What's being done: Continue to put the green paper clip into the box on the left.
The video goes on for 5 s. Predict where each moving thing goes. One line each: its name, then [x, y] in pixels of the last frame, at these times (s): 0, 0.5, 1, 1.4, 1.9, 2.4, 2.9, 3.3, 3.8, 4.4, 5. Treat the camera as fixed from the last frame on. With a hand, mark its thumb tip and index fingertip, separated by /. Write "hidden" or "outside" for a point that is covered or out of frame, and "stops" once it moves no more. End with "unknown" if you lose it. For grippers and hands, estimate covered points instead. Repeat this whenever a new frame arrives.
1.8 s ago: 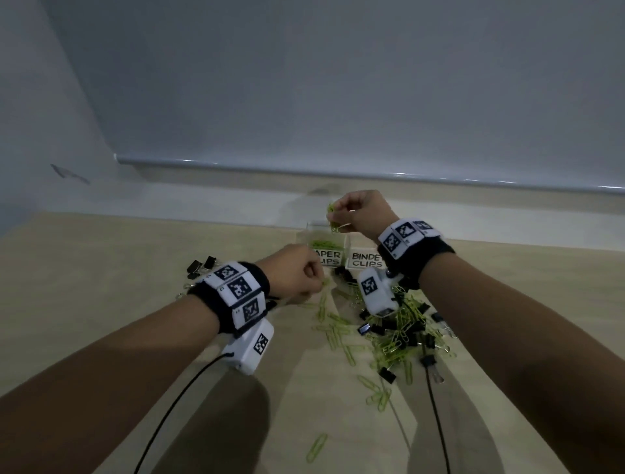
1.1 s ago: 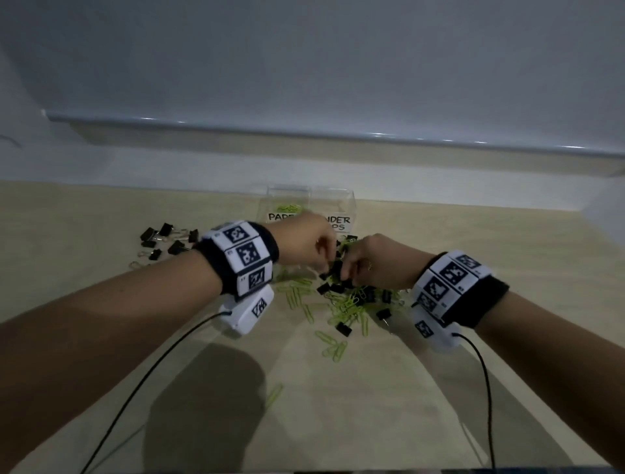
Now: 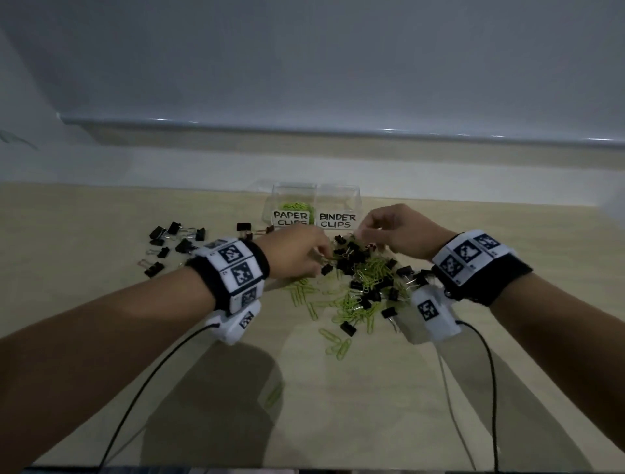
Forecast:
black binder clip: hidden hidden hidden hidden hidden [307, 241] [258, 219] hidden hidden hidden hidden
black binder clip: hidden hidden hidden hidden hidden hidden hidden hidden [348, 220] [320, 220] hidden
left hand: [323, 270]/[330, 257] [308, 242]/[315, 238] [345, 271]/[343, 258] [338, 243]/[343, 238] [290, 229]/[299, 226] [306, 246]/[306, 238] [262, 223]/[266, 221] [303, 250]/[305, 241] [348, 237]/[343, 215] [316, 214]/[319, 215] [275, 244]/[282, 240]
right hand: [356, 234]/[361, 241] [400, 247]/[398, 245] [368, 265]/[354, 256] [402, 227]/[396, 240] [377, 235]/[360, 235] [359, 257]/[355, 251] [369, 229]/[370, 235] [407, 243]/[412, 252] [357, 217]/[354, 222] [349, 228]/[346, 224] [354, 231]/[336, 235]

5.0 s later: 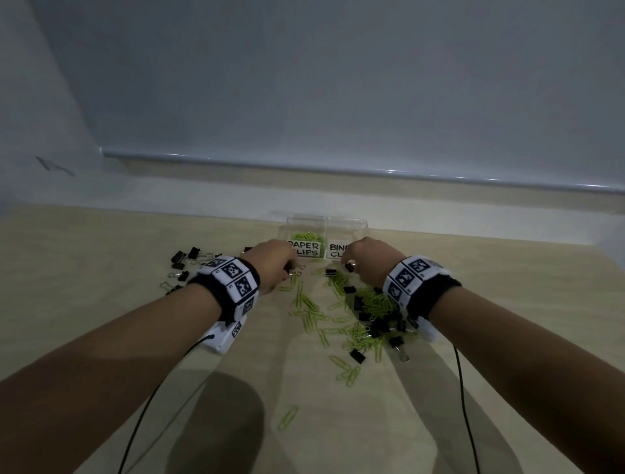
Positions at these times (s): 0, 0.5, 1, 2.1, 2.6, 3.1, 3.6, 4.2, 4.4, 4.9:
bunch of green paper clips: hidden hidden hidden hidden hidden [323, 305] [315, 249] hidden hidden hidden
left hand: [288, 272]/[294, 267] [313, 267]/[327, 259] [326, 282]/[321, 274] [306, 277]/[324, 272] [319, 340]/[312, 287] [314, 306]/[312, 306] [313, 259]/[313, 259] [306, 223]/[301, 223] [339, 258]/[338, 256] [369, 316]/[365, 303]
right hand: [363, 262]/[345, 265] [356, 253]/[354, 249] [391, 271]/[387, 272] [418, 281]/[405, 282] [336, 325]/[328, 281] [339, 306]/[336, 303] [341, 253]/[341, 251] [340, 230]/[334, 223] [375, 275]/[366, 276] [393, 318]/[381, 313]

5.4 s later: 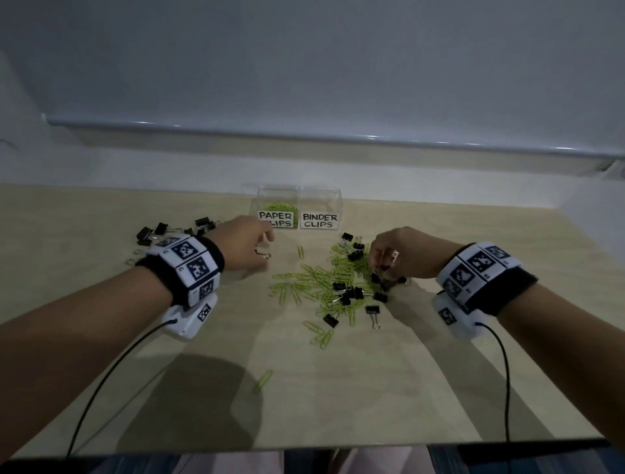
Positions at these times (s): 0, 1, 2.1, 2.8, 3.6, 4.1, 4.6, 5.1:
left hand: [269, 266]/[272, 242] [304, 254]/[301, 250] [280, 301]/[285, 261] [336, 310]/[320, 289] [294, 268]/[295, 272] [276, 190]/[274, 184] [345, 325]/[335, 312] [293, 269]/[295, 260]
right hand: [394, 273]/[375, 268] [334, 240]/[335, 236] [319, 264]/[297, 261] [327, 299]/[322, 281] [320, 223]/[322, 219] [294, 201]/[292, 192] [357, 305]/[348, 298] [377, 278]/[371, 275]

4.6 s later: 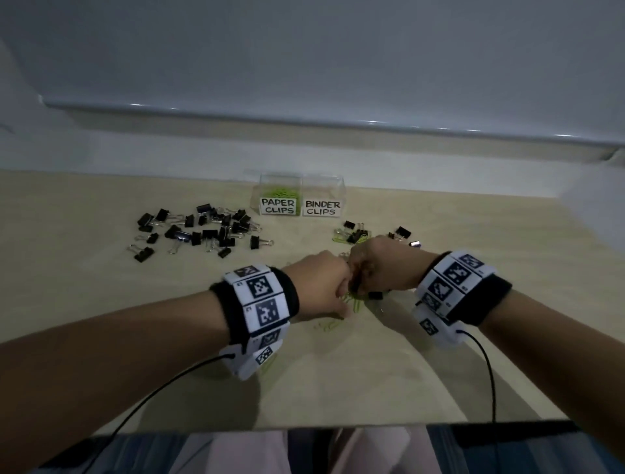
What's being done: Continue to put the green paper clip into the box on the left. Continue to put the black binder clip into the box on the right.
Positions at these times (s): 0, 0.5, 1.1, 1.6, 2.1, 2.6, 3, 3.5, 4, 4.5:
black binder clip: hidden hidden [360, 270] [323, 228] hidden hidden hidden hidden hidden hidden
left hand: [349, 310]/[338, 298] [296, 255]/[298, 246] [365, 279]/[351, 270] [326, 228]/[316, 236] [348, 261]/[347, 255] [334, 257]/[346, 237] [362, 277]/[362, 268] [381, 290]/[374, 289] [283, 338]/[287, 300] [308, 295]/[296, 256]
right hand: [360, 291]/[352, 284] [381, 264]/[375, 261] [371, 281]/[381, 273] [395, 243]/[399, 256] [360, 285]/[363, 277] [406, 248]/[409, 253] [381, 290]/[375, 275] [414, 260]/[412, 263] [366, 292]/[355, 273] [354, 292]/[345, 274]

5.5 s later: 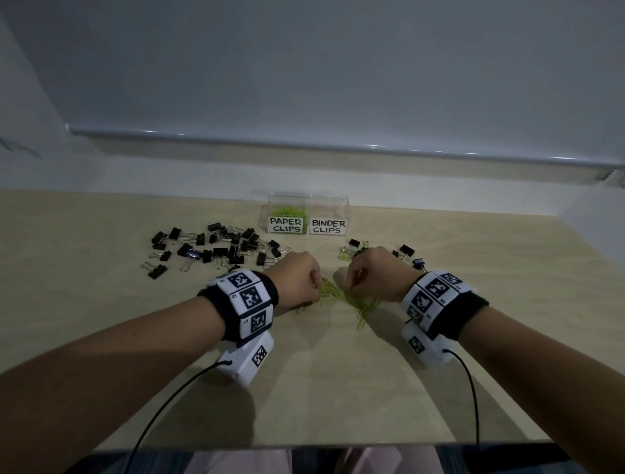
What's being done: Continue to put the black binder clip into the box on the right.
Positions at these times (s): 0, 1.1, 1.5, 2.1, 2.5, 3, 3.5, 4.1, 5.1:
bunch of green paper clips: hidden hidden hidden [356, 288] [345, 235] [288, 204] hidden hidden hidden
left hand: [317, 291]/[320, 287] [297, 223]/[302, 213] [329, 305]/[330, 275] [336, 297]/[333, 288] [321, 265]/[317, 259] [279, 178]/[273, 174] [349, 240]/[352, 233] [360, 240]/[363, 230] [364, 243]/[375, 248]
right hand: [352, 290]/[351, 291] [331, 224]/[321, 221] [371, 324]/[348, 285] [358, 291]/[359, 282] [344, 241]/[347, 237] [287, 202]/[289, 198] [392, 265]/[386, 262] [399, 264]/[393, 263] [421, 263]/[412, 257]

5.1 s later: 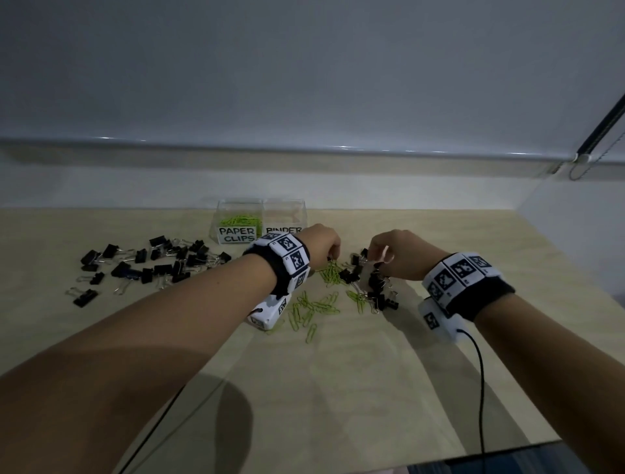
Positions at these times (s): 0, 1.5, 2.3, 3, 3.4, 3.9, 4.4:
bunch of green paper clips: hidden [315, 297] [309, 304] [329, 313] [303, 310] [298, 307] [299, 301]
left hand: [321, 251]/[334, 254] [302, 244]/[303, 238] [288, 281]/[294, 290] [336, 295]/[333, 300] [283, 320]/[286, 276] [297, 321]/[291, 296] [278, 285]/[276, 278]
right hand: [381, 268]/[371, 263] [351, 258]/[350, 260] [330, 283]/[318, 289] [390, 294]/[378, 288] [341, 283]/[330, 285] [316, 309]/[308, 299] [317, 287]/[317, 285]

